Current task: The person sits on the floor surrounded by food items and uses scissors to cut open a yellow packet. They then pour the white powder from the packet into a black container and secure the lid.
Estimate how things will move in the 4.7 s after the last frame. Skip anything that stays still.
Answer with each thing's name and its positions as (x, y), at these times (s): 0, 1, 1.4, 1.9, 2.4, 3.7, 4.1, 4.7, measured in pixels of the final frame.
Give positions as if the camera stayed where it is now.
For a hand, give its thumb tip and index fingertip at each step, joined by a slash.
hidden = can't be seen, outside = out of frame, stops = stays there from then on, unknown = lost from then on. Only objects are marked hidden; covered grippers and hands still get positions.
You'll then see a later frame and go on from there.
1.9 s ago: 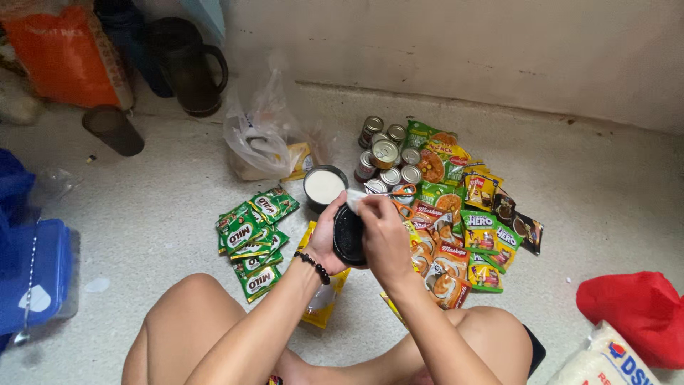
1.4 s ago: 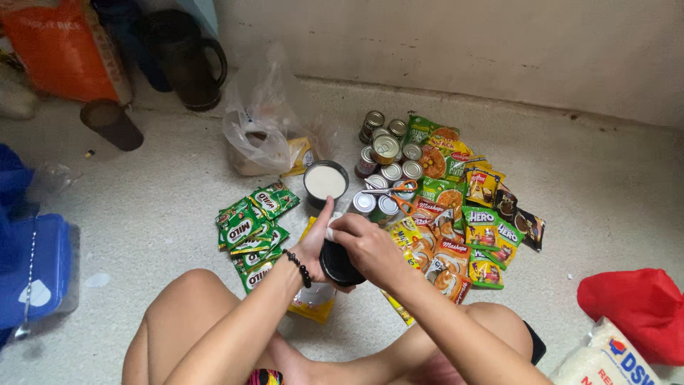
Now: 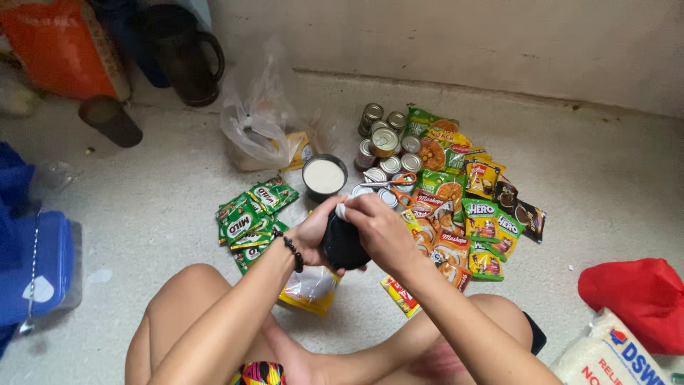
round black lid: (345, 242) (349, 229) (345, 242) (360, 219) (357, 222) (365, 231) (367, 213) (360, 211)
crumpled white tissue: (343, 211) (350, 194) (334, 207) (356, 186) (359, 182) (346, 206) (375, 191) (357, 185)
left hand: (344, 195)/(371, 237) (335, 191)/(368, 215) (341, 190)/(372, 232) (340, 188)/(379, 183) (343, 180)/(377, 200) (363, 183)/(395, 211) (355, 177)/(391, 196) (346, 176)/(380, 190)
right hand: (358, 226)/(346, 213) (367, 213)/(354, 191) (351, 230)/(335, 213) (366, 202)/(358, 186) (376, 205)/(361, 185) (356, 220)/(350, 213) (388, 190)/(385, 179) (368, 216)/(367, 195)

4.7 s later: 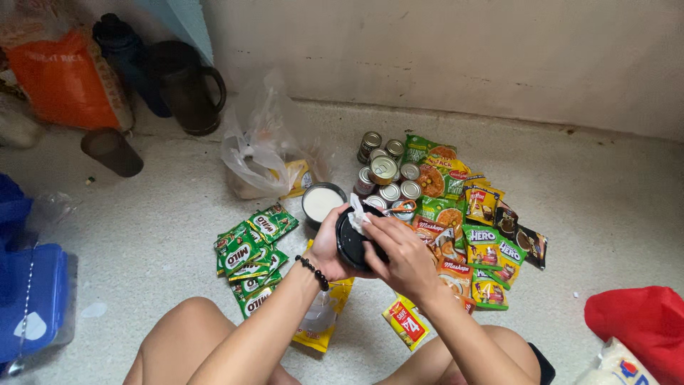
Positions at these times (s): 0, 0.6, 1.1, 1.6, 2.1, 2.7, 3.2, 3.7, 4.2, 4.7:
round black lid: (360, 240) (353, 245) (355, 235) (346, 220) (345, 224) (336, 223) (351, 227) (347, 249) (333, 237) (330, 238)
crumpled white tissue: (358, 215) (347, 210) (329, 262) (325, 242) (329, 232) (325, 235) (318, 231) (342, 241) (344, 243) (339, 248)
left hand: (346, 204)/(380, 218) (347, 204)/(381, 218) (340, 208)/(374, 221) (324, 195)/(362, 195) (321, 201)/(359, 194) (309, 208)/(343, 192) (326, 204)/(361, 203) (326, 219)/(362, 221) (305, 218)/(334, 199) (305, 232)/(322, 203)
right hand: (369, 246)/(368, 225) (360, 234)/(351, 212) (344, 279)/(336, 265) (351, 257)/(335, 243) (353, 249)/(341, 234) (345, 257)/(332, 239) (337, 248)/(324, 231) (365, 246)/(351, 237) (355, 253)/(352, 245) (346, 256)/(345, 248)

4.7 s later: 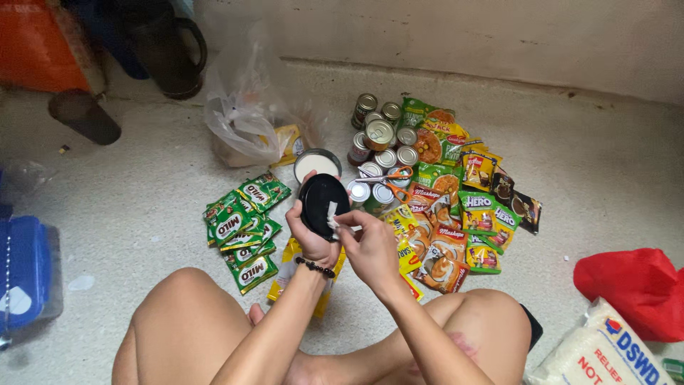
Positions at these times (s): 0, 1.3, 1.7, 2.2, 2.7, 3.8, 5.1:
round black lid: (324, 207) (333, 212) (337, 216) (365, 262) (366, 245) (360, 249) (360, 249)
crumpled white tissue: (333, 218) (351, 205) (341, 196) (379, 245) (382, 229) (374, 234) (374, 234)
yellow Krem-Top packet: (302, 273) (302, 273) (302, 273) (302, 273) (323, 230) (335, 165) (406, 264)
orange-handled scissors: (386, 180) (386, 180) (386, 180) (386, 180) (386, 180) (392, 176) (386, 218)
left hand: (296, 202)/(314, 172) (294, 204)/(323, 172) (303, 202)/(334, 177) (348, 234)/(373, 242) (334, 237)/(334, 212) (333, 200)/(331, 200) (363, 204)/(364, 174)
right hand: (339, 227)/(338, 218) (360, 209)/(360, 201) (359, 210)/(353, 196) (375, 254)/(378, 241) (381, 236)/(383, 225) (405, 188)/(401, 177) (380, 218)/(368, 232)

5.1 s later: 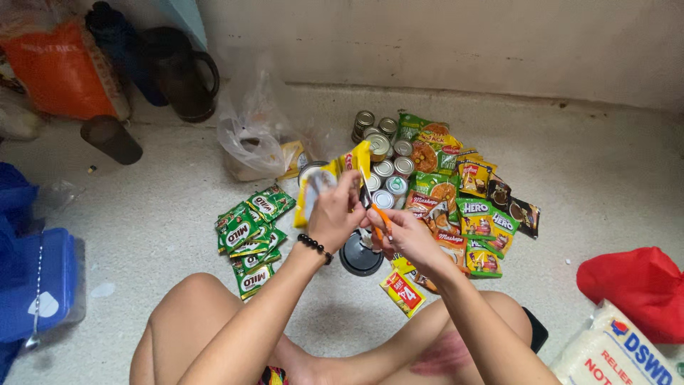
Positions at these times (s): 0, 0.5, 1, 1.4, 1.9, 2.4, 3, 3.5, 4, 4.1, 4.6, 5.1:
crumpled white tissue: (373, 235) (373, 235) (373, 235) (373, 235) (373, 235) (373, 235) (373, 235) hidden hidden hidden hidden (347, 246)
yellow Krem-Top packet: (330, 182) (341, 200) (366, 181) (356, 190) (361, 197) (324, 182) (310, 174) (317, 180) (320, 187) (321, 188) (313, 189) (312, 192)
orange-handled scissors: (373, 209) (374, 211) (371, 210) (373, 216) (382, 206) (388, 221) (370, 171) stops
left hand: (359, 203)/(358, 176) (365, 216)/(368, 193) (357, 205)/(351, 203) (361, 212)/(351, 214) (362, 224)/(353, 224) (310, 199)/(304, 205) (312, 208)/(306, 214) (318, 220)/(307, 195) (337, 257)/(315, 185) (335, 254)/(312, 186) (327, 250)/(294, 192) (329, 250)/(296, 191)
right hand: (373, 214)/(363, 228) (384, 203)/(369, 223) (383, 212)/(361, 230) (374, 224)/(361, 240) (383, 208)/(371, 225) (391, 233)/(385, 222) (360, 178)/(371, 176) (346, 210)/(350, 197) (345, 226)/(350, 212) (348, 222)/(351, 210) (346, 262)/(357, 230) (356, 256)/(354, 246)

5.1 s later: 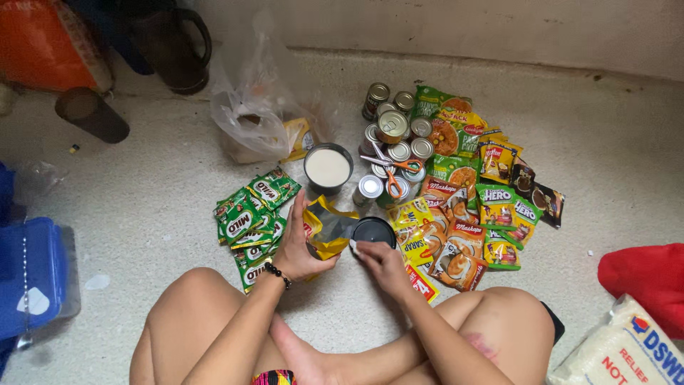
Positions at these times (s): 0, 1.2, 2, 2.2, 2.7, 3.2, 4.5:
round black lid: (374, 237) (372, 239) (381, 236) (395, 199) (395, 174) (368, 179) (375, 179)
yellow Krem-Top packet: (328, 229) (334, 224) (332, 223) (342, 214) (349, 205) (351, 203) (345, 194)
left hand: (336, 255)/(298, 190) (343, 254)/(297, 194) (340, 258)/(299, 196) (351, 251)/(309, 185) (362, 244)/(322, 171) (365, 236)/(317, 165) (361, 235)/(314, 159)
right hand: (363, 256)/(361, 245) (369, 247)/(390, 212) (403, 223)/(409, 223) (426, 192)/(434, 185) (421, 177)/(428, 161) (392, 214)/(389, 201) (409, 205)/(394, 191)

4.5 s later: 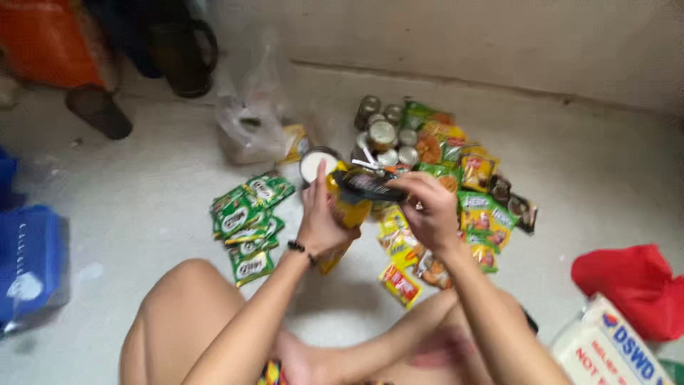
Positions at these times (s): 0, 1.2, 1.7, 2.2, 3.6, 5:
round black lid: (374, 187) (362, 228) (354, 256) (339, 188) (329, 167) (331, 165)
yellow Krem-Top packet: (346, 205) (322, 300) (316, 274) stops
left hand: (361, 238)/(321, 168) (328, 260)/(331, 244) (334, 282)/(348, 268) (322, 178)/(327, 169) (315, 177)/(313, 170) (337, 181)/(343, 161)
right hand: (404, 209)/(391, 195) (375, 230)/(381, 222) (367, 260)/(370, 246) (354, 216)/(357, 199) (312, 174)/(316, 154) (314, 195)/(313, 166)

